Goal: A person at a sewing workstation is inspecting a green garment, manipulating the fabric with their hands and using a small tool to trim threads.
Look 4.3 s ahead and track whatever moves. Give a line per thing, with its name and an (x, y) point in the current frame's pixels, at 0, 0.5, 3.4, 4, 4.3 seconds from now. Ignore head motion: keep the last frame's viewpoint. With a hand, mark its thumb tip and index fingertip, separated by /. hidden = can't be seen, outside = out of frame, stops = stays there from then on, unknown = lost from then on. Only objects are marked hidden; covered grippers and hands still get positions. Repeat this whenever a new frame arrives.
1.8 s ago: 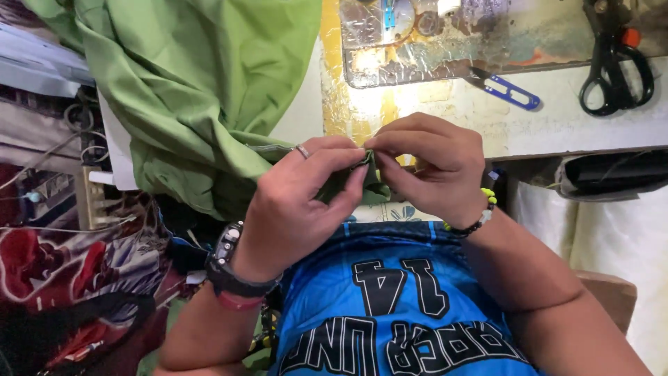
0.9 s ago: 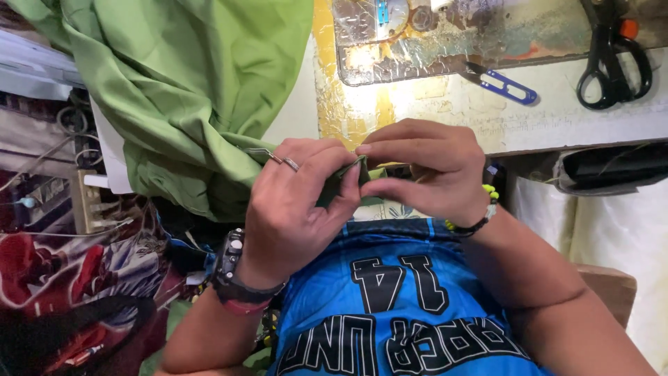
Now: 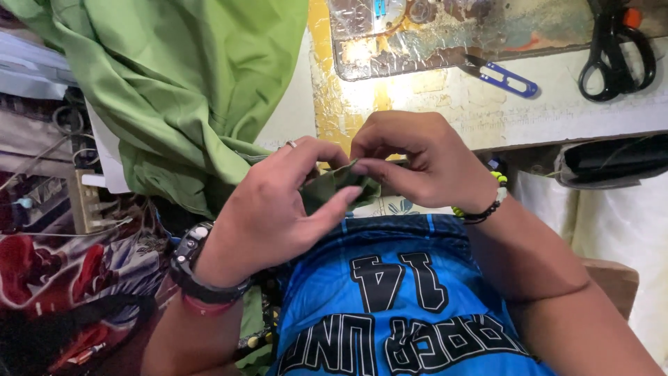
green garment: (188, 94) (190, 95) (209, 55) (206, 54) (204, 64)
left hand: (351, 188)/(342, 169) (321, 172)/(325, 159) outside outside (372, 32)/(376, 13)
right hand: (355, 164)/(356, 165) (338, 166)/(338, 168) (362, 78)/(379, 42) (361, 77)/(380, 42) (359, 91)/(375, 52)

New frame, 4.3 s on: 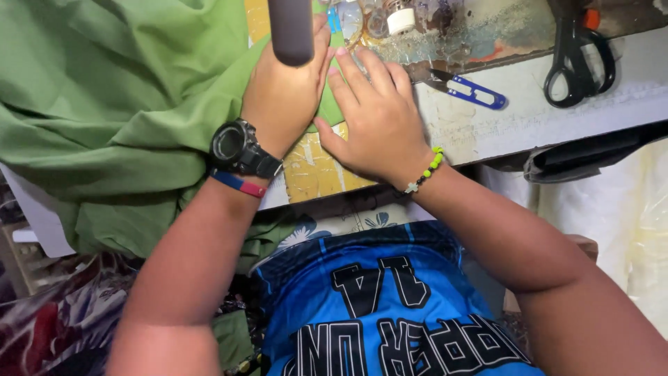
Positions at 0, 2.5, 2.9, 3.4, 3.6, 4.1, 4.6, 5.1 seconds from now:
green garment: (130, 110) (117, 131) (116, 162) (119, 172) (116, 168) (113, 170) (107, 171) (91, 183)
blue thread snips: (470, 90) (470, 90) (428, 105) (343, 129) (305, 140) (312, 139) (318, 166) (318, 172)
left hand: (326, 50)/(328, 29) (306, 172)/(285, 148) (272, 150)/(260, 147) (260, 154)/(257, 161) (261, 154)/(258, 159) (255, 153)/(248, 147) (230, 153)/(223, 158) (250, 182)/(238, 168)
right hand: (320, 118)/(332, 74) (575, 65)/(581, 54) (410, 115)/(408, 102) (332, 131)/(331, 131) (314, 158)/(309, 124) (313, 158)/(311, 127) (301, 174)/(304, 160) (283, 180)/(279, 181)

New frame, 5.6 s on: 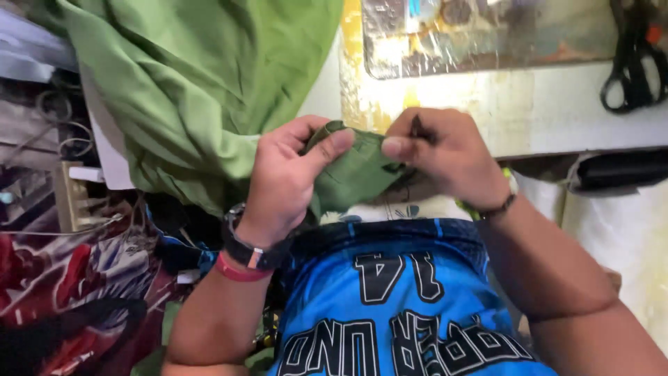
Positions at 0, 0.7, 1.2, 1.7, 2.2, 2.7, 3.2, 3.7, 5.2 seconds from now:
green garment: (207, 94) (208, 90) (209, 91) (195, 38) (202, 59) (208, 88) (201, 97) (198, 97) (208, 97)
blue thread snips: (420, 131) (392, 126) (385, 125) (389, 137) (392, 135) (416, 99) (383, 118) (375, 117) (433, 200)
left hand: (355, 122)/(348, 121) (330, 109)/(347, 110) (333, 113)/(351, 114) (341, 112)/(349, 116) (335, 112)/(344, 124) (318, 105)/(333, 113) (324, 105)/(340, 115) (329, 106)/(343, 117) (380, 173)/(389, 169)
right hand: (394, 124)/(388, 135) (384, 135)/(390, 135) (378, 135)/(387, 132) (371, 135)/(364, 112) (360, 134)/(360, 127) (401, 116)/(397, 98) (380, 126)/(381, 118) (379, 126)/(380, 119) (411, 161)/(414, 156)

